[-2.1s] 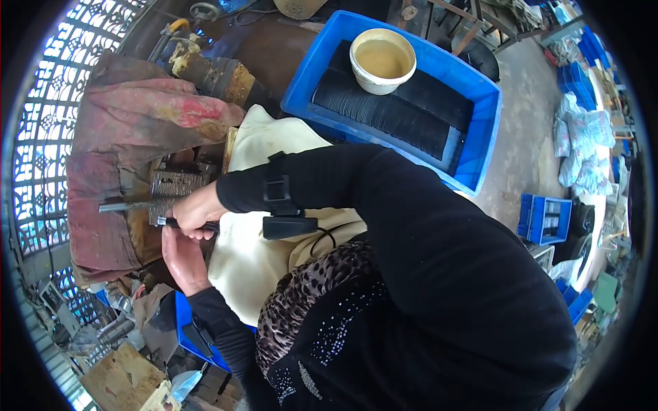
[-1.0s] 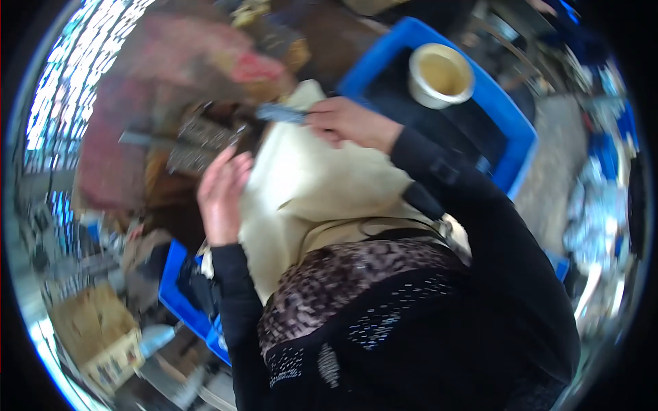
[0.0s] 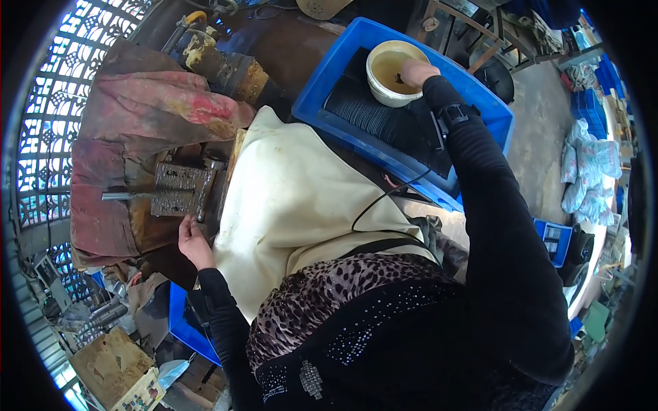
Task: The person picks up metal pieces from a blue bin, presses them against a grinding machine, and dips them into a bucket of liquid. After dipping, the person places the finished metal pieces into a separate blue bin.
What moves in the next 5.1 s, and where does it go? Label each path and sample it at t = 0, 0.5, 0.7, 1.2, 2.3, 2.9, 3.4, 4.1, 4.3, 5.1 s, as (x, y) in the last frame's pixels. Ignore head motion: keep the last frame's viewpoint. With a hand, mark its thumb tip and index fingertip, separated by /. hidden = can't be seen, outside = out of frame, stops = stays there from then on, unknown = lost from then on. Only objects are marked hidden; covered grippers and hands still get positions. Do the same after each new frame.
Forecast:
bunch of dark metal pieces: (400, 78) (404, 85) (401, 83) (371, 84) (360, 87) (465, 156) (458, 157) (457, 158) (460, 158) hidden
flat dark metal piece: hidden hidden hidden hidden (207, 133) (195, 175) stops
left hand: (192, 221)/(190, 215) (196, 221)/(193, 214) (193, 222)/(190, 214) (193, 219)/(190, 212) (204, 138)/(205, 139) (188, 177)/(188, 177) (191, 176)/(192, 176) (193, 177)/(194, 177) stops
right hand: (404, 75)/(407, 75) (416, 98)/(418, 96) (412, 104)/(412, 95) (375, 96)/(371, 98) (382, 99)/(371, 100) (464, 157)/(460, 164) (457, 155)/(460, 163) (450, 158)/(455, 168) (449, 165)/(455, 169) (447, 177)/(459, 164)

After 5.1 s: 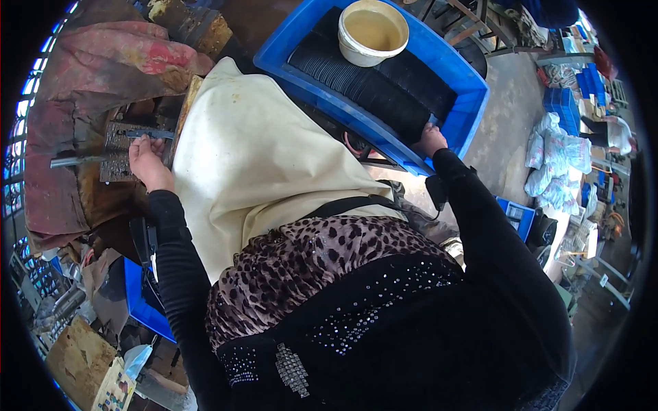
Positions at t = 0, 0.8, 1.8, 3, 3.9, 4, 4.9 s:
flat dark metal piece: (147, 134) (148, 136) (47, 177) (62, 178) (56, 154) hidden hidden
left hand: (146, 136)/(148, 136) (137, 140)/(139, 140) (136, 219)/(132, 214) (138, 217)/(136, 214) (145, 209)/(144, 206) (145, 213)/(144, 210) (143, 214)/(125, 212)
right hand: (415, 144)/(428, 132) (385, 86)/(394, 83) (56, 182)/(56, 163) (71, 173)/(65, 156) (62, 159)/(65, 145) (63, 162)/(67, 152) (79, 187)/(80, 179)

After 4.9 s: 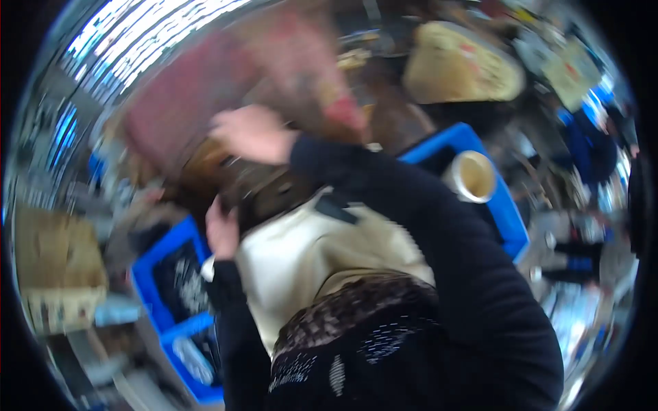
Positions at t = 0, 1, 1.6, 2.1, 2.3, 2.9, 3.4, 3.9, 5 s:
flat dark metal piece: hidden (305, 160) (275, 156) (286, 176) (289, 180) (285, 185) (272, 176) (286, 164) (291, 254)
flat dark metal piece: hidden (244, 170) (280, 153) hidden hidden hidden hidden hidden hidden
flat dark metal piece: hidden hidden hidden hidden hidden hidden (194, 232) (269, 199) (250, 191)
left hand: (233, 210)/(217, 196) (247, 194)/(247, 197) (240, 226)/(240, 224) (189, 288)/(189, 285) (203, 278)/(204, 276) (197, 267)/(195, 263) (179, 249)/(179, 244) (256, 213)/(257, 203) (236, 199)/(244, 186)
right hand: (223, 141)/(225, 137) (297, 181)/(296, 188) (274, 166)/(267, 169) (287, 193)/(283, 193) (289, 196)/(286, 196) (287, 199)/(285, 200) (274, 193)/(267, 194) (284, 183)/(276, 178) (307, 257)/(306, 246)

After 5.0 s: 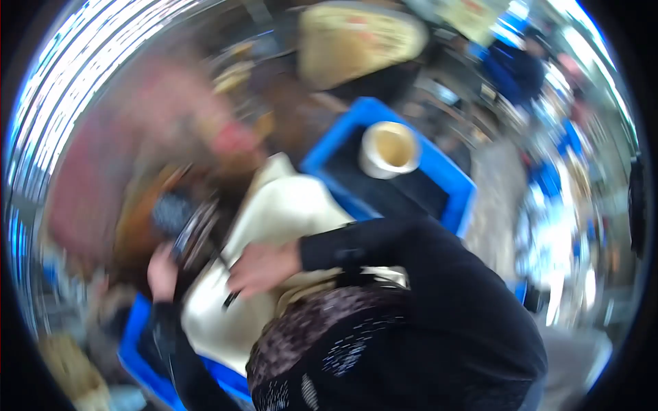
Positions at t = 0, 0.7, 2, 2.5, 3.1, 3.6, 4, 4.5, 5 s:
flat dark metal piece: (232, 298) (100, 191) (196, 196) (203, 200) (207, 186) stops
left hand: (172, 255)/(174, 240) (166, 269)/(158, 261) (173, 267)/(170, 268) (169, 271)/(164, 265) (178, 351)/(175, 347) (175, 321)/(168, 318) (183, 326)/(182, 324) (176, 331)/(173, 332) (180, 328)/(178, 327)
right hand: (248, 296)/(243, 284) (112, 201)/(115, 193) (204, 199)/(204, 209) (211, 208)/(213, 209) (212, 197)/(214, 197) (218, 195)/(217, 195) stops

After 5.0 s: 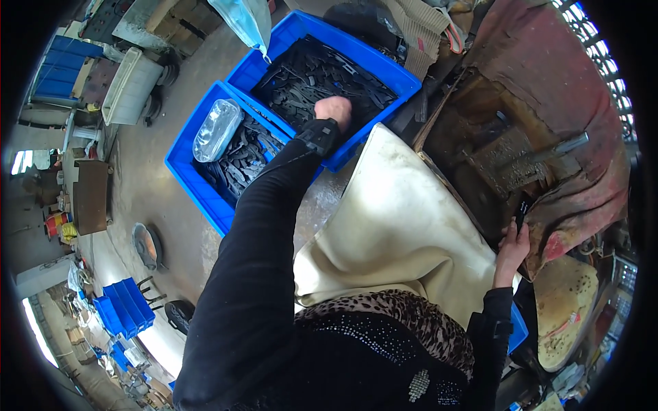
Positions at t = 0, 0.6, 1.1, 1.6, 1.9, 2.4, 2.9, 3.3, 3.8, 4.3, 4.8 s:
flat dark metal piece: (521, 215) (518, 215) (518, 212) (517, 212) (527, 199) (544, 191) (584, 130) (579, 118) (577, 116) (578, 117) (583, 115)
flat dark metal piece: hidden hidden hidden (328, 99) (461, 117) (509, 186) (482, 148) (478, 156) (475, 153) (473, 156) (483, 141)
left hand: (343, 110)/(343, 106) (349, 89)/(347, 89) (345, 95)/(343, 94) (327, 100)/(332, 99) (431, 129)/(443, 120) (496, 198)/(513, 182) (465, 160)/(477, 159) (463, 168)/(476, 166) (461, 168)/(473, 163) (459, 169)/(469, 166) (463, 164)/(480, 152)
right hand: (513, 223)/(512, 218) (510, 223)/(509, 219) (509, 221)/(508, 217) (509, 218)/(508, 220) (520, 203)/(515, 197) (539, 199)/(532, 196) (581, 130)/(584, 129) (574, 120)/(575, 124) (572, 118)/(574, 124) (572, 119)/(574, 124) (576, 116)/(576, 119)

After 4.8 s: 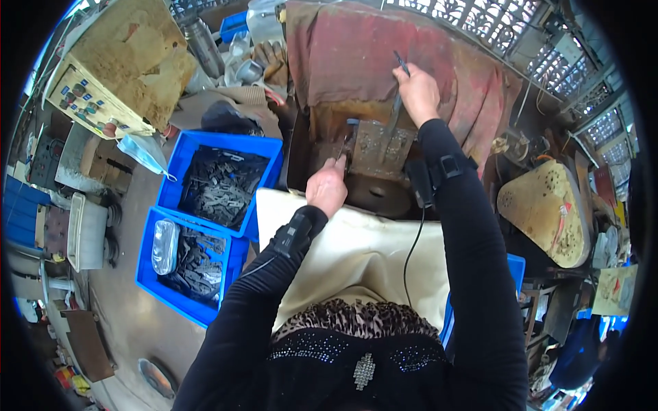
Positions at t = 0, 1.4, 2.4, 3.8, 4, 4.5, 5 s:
flat dark metal piece: (403, 65) (408, 69) (388, 247) (398, 186) (394, 190) (387, 204) (391, 206)
flat dark metal piece: (340, 152) (340, 161) hidden (372, 176) (367, 176) (377, 168) (380, 172)
left hand: (335, 179)/(344, 161) (336, 179)/(345, 161) (341, 172)/(338, 174) (371, 185)/(367, 174) (381, 179)/(382, 178) (378, 183)/(381, 188) (377, 189)/(383, 192)
right hand: (396, 72)/(402, 73) (401, 76)/(407, 76) (383, 256)/(378, 247) (398, 191)/(392, 176) (387, 198)/(379, 185) (392, 195)/(376, 194) (391, 196)/(376, 203)

